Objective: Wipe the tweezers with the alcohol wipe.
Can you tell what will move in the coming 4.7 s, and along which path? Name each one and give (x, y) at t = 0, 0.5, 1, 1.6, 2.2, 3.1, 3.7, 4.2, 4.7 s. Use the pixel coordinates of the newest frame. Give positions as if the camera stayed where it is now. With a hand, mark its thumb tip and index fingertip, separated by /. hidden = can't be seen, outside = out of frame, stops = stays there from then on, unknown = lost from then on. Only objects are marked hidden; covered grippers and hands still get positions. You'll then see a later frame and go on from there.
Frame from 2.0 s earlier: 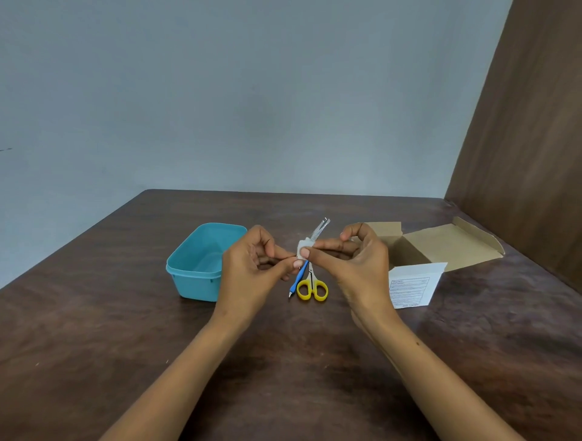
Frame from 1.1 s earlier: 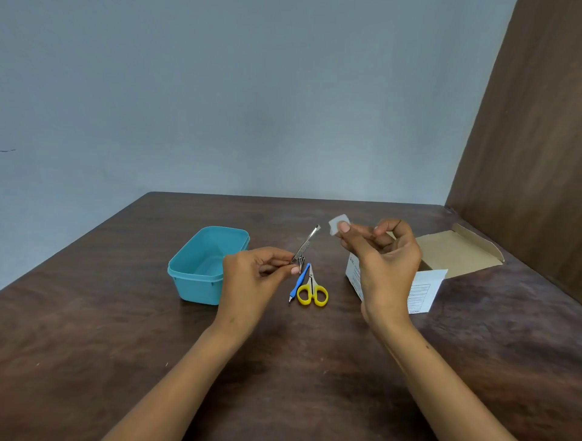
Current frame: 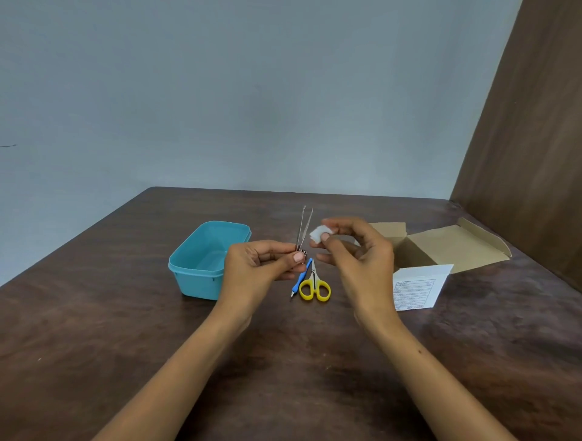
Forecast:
metal tweezers: (303, 231) (303, 231) (308, 236) (313, 253) (315, 250) (310, 239) (314, 239) (309, 231) (315, 231)
small white alcohol wipe: (320, 234) (313, 240) (307, 244) (315, 252) (317, 249) (329, 235) (330, 225) (332, 221) (310, 236)
left hand: (301, 256)/(301, 245) (300, 256)/(303, 246) (298, 256)/(301, 245) (300, 264)/(306, 257) (298, 262)/(304, 254) (286, 248)/(296, 241) (294, 248)/(302, 241) (287, 241)/(294, 234) (298, 247)/(303, 239)
right hand: (325, 236)/(324, 222) (324, 235)/(324, 233) (314, 245)/(306, 237) (328, 257)/(329, 251) (329, 249)/(330, 245) (327, 234)/(331, 233) (332, 229)/(330, 223) (340, 221)/(338, 217) (309, 239)/(309, 234)

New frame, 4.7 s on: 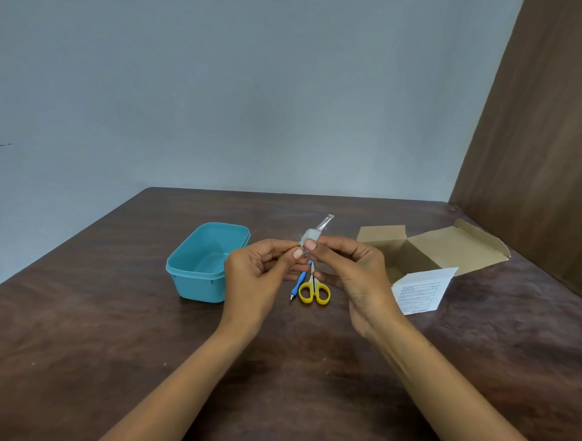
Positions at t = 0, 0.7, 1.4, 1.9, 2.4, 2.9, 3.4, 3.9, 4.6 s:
metal tweezers: (316, 234) (306, 250) (291, 248) (290, 254) (291, 255) (288, 248) (294, 252) (293, 256) (291, 260)
small white alcohol wipe: (310, 238) (307, 259) (295, 257) (293, 271) (294, 273) (304, 264) (296, 260) (296, 262) (295, 265)
left hand: (298, 250)/(303, 242) (304, 245)/(311, 248) (291, 242)/(295, 243) (291, 244)/(293, 246) (291, 245)/(294, 249) (284, 237)/(291, 238) (291, 246)/(300, 243) (290, 247)/(300, 246) (293, 249)/(303, 251)
right hand: (310, 242)/(309, 237) (302, 258)/(306, 255) (295, 261)/(295, 254) (291, 275)/(294, 268) (293, 279)/(297, 273) (305, 265)/(307, 264) (299, 259)/(295, 251) (298, 261)/(297, 254) (298, 264)/(296, 261)

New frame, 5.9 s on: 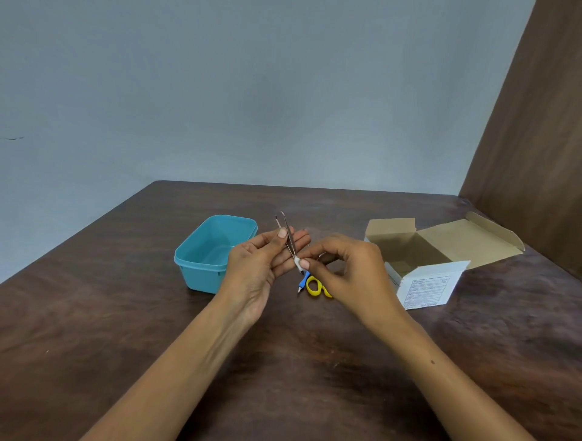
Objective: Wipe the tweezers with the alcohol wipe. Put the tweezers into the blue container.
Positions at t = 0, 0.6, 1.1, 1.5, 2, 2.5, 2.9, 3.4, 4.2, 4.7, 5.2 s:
metal tweezers: (290, 241) (294, 242) (303, 236) (303, 240) (295, 236) (292, 233) (296, 235) (289, 230) (313, 261) (296, 236) (237, 232)
small white alcohol wipe: (299, 264) (303, 265) (308, 258) (309, 258) (306, 260) (304, 260) (311, 253) (306, 259) (330, 234) (319, 241) (299, 257)
left hand: (286, 230)/(295, 229) (294, 234)/(302, 226) (300, 227)/(311, 224) (307, 240)/(313, 233) (297, 233)/(304, 224) (294, 229)/(300, 221) (301, 235)/(309, 229) (289, 226)/(300, 223) (313, 253)/(320, 253) (299, 236)/(302, 228) (244, 227)/(240, 230)
right hand: (300, 261)/(299, 260) (306, 260)/(299, 258) (306, 261)/(309, 252) (305, 260)/(310, 252) (304, 262)/(307, 256) (302, 262)/(306, 256) (309, 256)/(316, 249) (303, 265)/(312, 257) (331, 237)/(335, 231) (320, 241)/(325, 237) (298, 256)/(306, 260)

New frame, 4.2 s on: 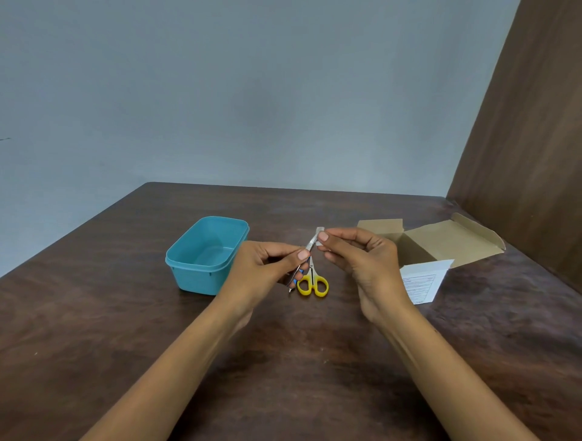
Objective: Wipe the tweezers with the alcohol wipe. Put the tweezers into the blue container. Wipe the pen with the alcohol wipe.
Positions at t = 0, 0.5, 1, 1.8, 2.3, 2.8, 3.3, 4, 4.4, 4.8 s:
metal tweezers: (303, 261) (286, 236) (228, 233) hidden hidden hidden hidden hidden hidden hidden
small white alcohol wipe: (319, 235) (309, 241) (289, 257) (302, 251) (318, 243) (321, 242) (319, 246) (317, 249) (314, 249) (320, 252)
blue pen: (297, 277) (297, 277) (297, 277) (297, 277) (297, 277) (305, 266) (303, 269) (304, 235) stops
left hand: (303, 253)/(310, 253) (289, 237)/(292, 228) (235, 228)/(231, 231) (253, 210)/(248, 226) (282, 258)/(294, 250) (295, 266)/(305, 260) (292, 284)/(291, 267) (291, 255)/(299, 251) (303, 257)/(307, 249) (299, 255)/(302, 247)
right hand: (321, 237)/(324, 231) (310, 241)/(314, 238) (289, 256)/(296, 260) (304, 250)/(310, 254) (321, 237)/(325, 244) (323, 236)/(327, 242) (320, 239)/(326, 246) (320, 244)/(321, 241) (316, 243)/(316, 241) (331, 246)/(323, 241)

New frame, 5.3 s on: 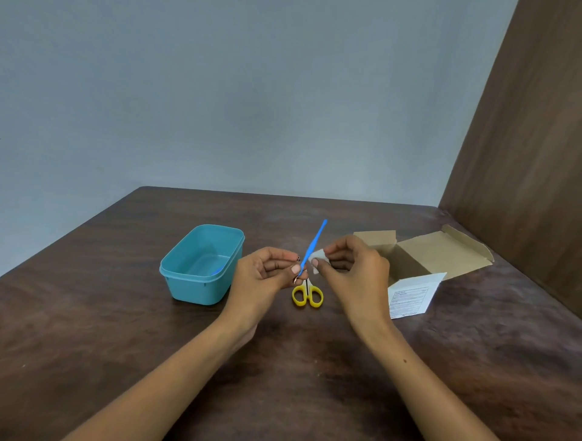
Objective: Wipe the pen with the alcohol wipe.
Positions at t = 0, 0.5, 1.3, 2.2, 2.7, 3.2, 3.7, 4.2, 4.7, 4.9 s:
small white alcohol wipe: (318, 259) (305, 253) (310, 256) (307, 253) (307, 253) (320, 239) (313, 243) (315, 243) (315, 242) (310, 244)
blue pen: (311, 248) (311, 241) (325, 242) (326, 240) (327, 239) (330, 233) (323, 234) (326, 237) (323, 233) (320, 233)
left hand: (299, 269)/(297, 258) (295, 262)/(282, 255) (300, 264)/(305, 264) (297, 262)/(303, 263) (296, 260)/(305, 260) (296, 257)/(307, 262) (297, 268)/(305, 274) (302, 258)/(307, 259) stops
right hand: (316, 261)/(325, 255) (309, 259)/(321, 245) (305, 260)/(317, 246) (302, 260)/(322, 242) (302, 259)/(324, 240) (318, 244)/(344, 228) (315, 254)/(325, 226) (312, 250)/(319, 238) (317, 251)/(320, 238) (315, 253)/(309, 242)

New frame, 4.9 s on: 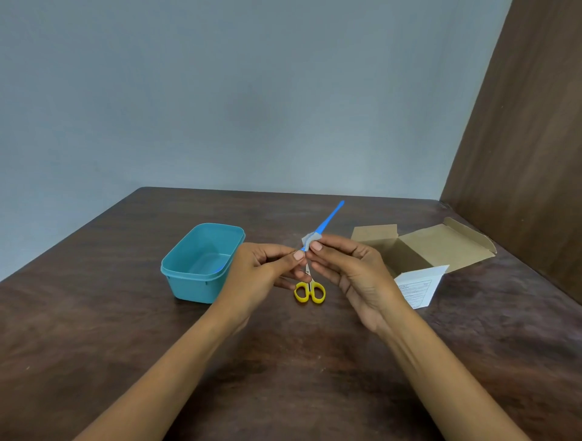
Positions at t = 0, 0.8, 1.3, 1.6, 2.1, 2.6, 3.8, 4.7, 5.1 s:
small white alcohol wipe: (311, 240) (321, 236) (329, 230) (334, 226) (324, 234) (308, 246) (333, 225) (346, 220) (338, 225)
blue pen: (320, 228) (324, 234) (323, 236) (323, 238) (326, 235) (322, 239) (317, 237) (327, 240) (319, 255)
left hand: (300, 252)/(309, 255) (304, 255)/(308, 267) (303, 256)/(306, 268) (301, 256)/(305, 268) (303, 252)/(305, 266) (299, 252)/(304, 264) (296, 253)/(299, 264) (305, 255)/(311, 264) (313, 264)/(319, 267)
right hand: (316, 248)/(310, 237) (322, 243)/(322, 224) (330, 238)/(328, 223) (332, 237)/(329, 225) (323, 243)/(325, 232) (304, 255)/(301, 246) (327, 231)/(316, 229) (337, 227)/(332, 224) (337, 230)/(329, 227)

